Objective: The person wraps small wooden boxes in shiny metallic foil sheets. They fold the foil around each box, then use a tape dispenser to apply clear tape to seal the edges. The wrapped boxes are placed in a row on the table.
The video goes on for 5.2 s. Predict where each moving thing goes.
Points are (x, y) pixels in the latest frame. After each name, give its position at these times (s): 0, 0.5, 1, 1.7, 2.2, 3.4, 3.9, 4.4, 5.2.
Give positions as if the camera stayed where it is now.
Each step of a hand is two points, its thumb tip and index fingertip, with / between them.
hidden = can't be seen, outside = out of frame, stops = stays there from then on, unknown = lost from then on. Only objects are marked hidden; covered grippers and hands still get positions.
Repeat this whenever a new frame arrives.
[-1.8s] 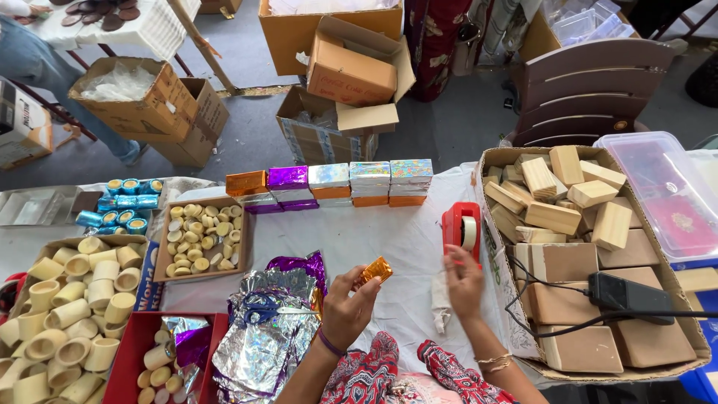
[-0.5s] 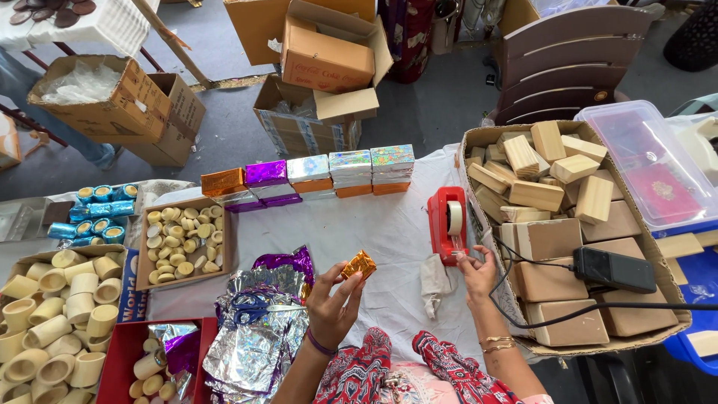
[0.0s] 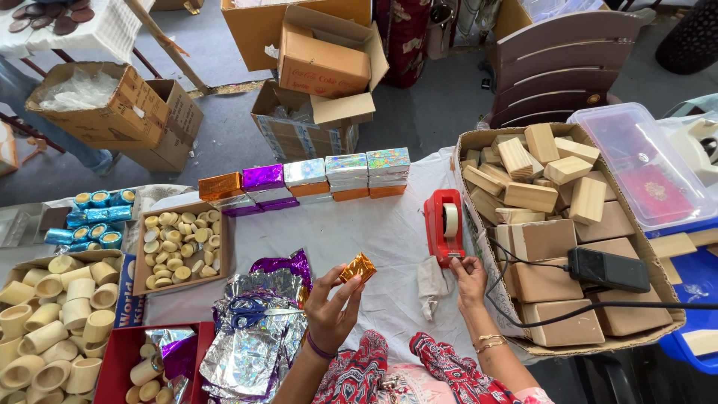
wooden box wrapped in orange foil: (358, 268) (358, 270) (356, 275) (341, 273) (343, 272) (358, 282) (360, 257) (361, 277) (361, 273)
left hand: (362, 286)/(359, 274) (362, 287)/(358, 277) (362, 291)/(357, 282) (356, 297)/(362, 286) (358, 297)/(362, 286) (366, 302)/(359, 291) (332, 288)/(320, 263) (345, 289)/(330, 267) (350, 284)/(348, 278)
right hand: (455, 259)/(463, 261) (453, 256)/(459, 256) (442, 275)/(447, 265) (375, 278)/(394, 267) (371, 281)/(390, 270) (377, 282)/(382, 287) (368, 301)/(370, 257) (366, 293)/(370, 274) (367, 287)/(364, 271)

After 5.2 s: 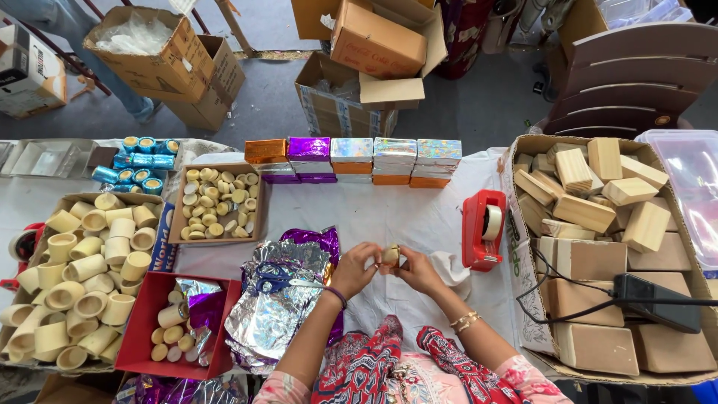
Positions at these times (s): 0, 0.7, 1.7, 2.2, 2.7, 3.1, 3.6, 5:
left hand: (378, 266)/(377, 260) (389, 267)/(385, 252) (381, 253)/(384, 257) (381, 266)/(371, 259) (382, 265)/(381, 261) (380, 264)/(380, 259) (382, 265)/(374, 255) (382, 267)/(384, 247)
right hand: (392, 272)/(391, 256) (388, 270)/(390, 254) (390, 262)/(388, 251) (389, 260)/(388, 254) (391, 260)/(390, 254) (392, 265)/(394, 248) (394, 261)/(408, 247) (392, 264)/(392, 259)

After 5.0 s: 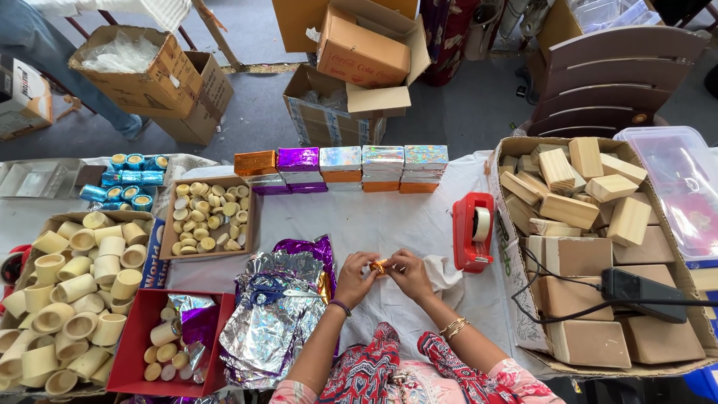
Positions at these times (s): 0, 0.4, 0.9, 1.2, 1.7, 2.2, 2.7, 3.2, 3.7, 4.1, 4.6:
left hand: (375, 272)/(376, 252) (378, 274)/(378, 268) (383, 268)/(377, 263) (384, 271)/(378, 263) (384, 277)/(383, 268) (384, 277)/(381, 266) (382, 274)/(381, 259) (385, 267)/(378, 252) (381, 266)/(376, 251) (381, 270)/(378, 263) (380, 272)/(380, 267)
right hand: (386, 269)/(385, 264) (388, 275)/(385, 268) (384, 270)/(389, 254) (387, 270)/(388, 253) (391, 273)/(389, 268) (394, 274)/(387, 269) (401, 280)/(386, 266) (400, 285)/(389, 266) (409, 275)/(405, 263) (467, 260)/(467, 253) (479, 249)/(484, 249)

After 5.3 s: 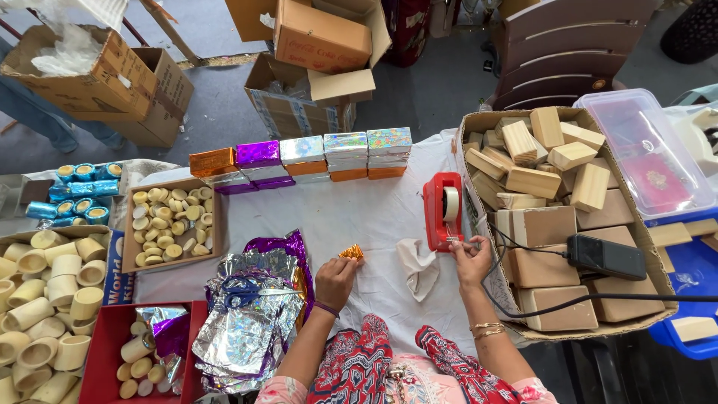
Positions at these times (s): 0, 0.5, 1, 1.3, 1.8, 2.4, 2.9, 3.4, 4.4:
wooden box wrapped in orange foil: (352, 254) (352, 256) (359, 259) (359, 259) (357, 259) (356, 259) (355, 259) (358, 262) (354, 269)
left hand: (355, 267)/(355, 261) (358, 266)/(354, 263) (357, 269)/(358, 263) (353, 275)/(359, 264) (357, 275)/(355, 259) (357, 275)/(352, 261) (354, 275)/(351, 261) (349, 281)/(353, 270) (343, 289)/(335, 254)
right hand: (456, 241)/(470, 238) (454, 243)/(465, 245) (419, 261)/(419, 257) (386, 266)/(387, 264) (369, 262)/(383, 249) (367, 261)/(375, 256) (366, 256)/(361, 266) (395, 255)/(388, 260) (371, 281)/(363, 254)

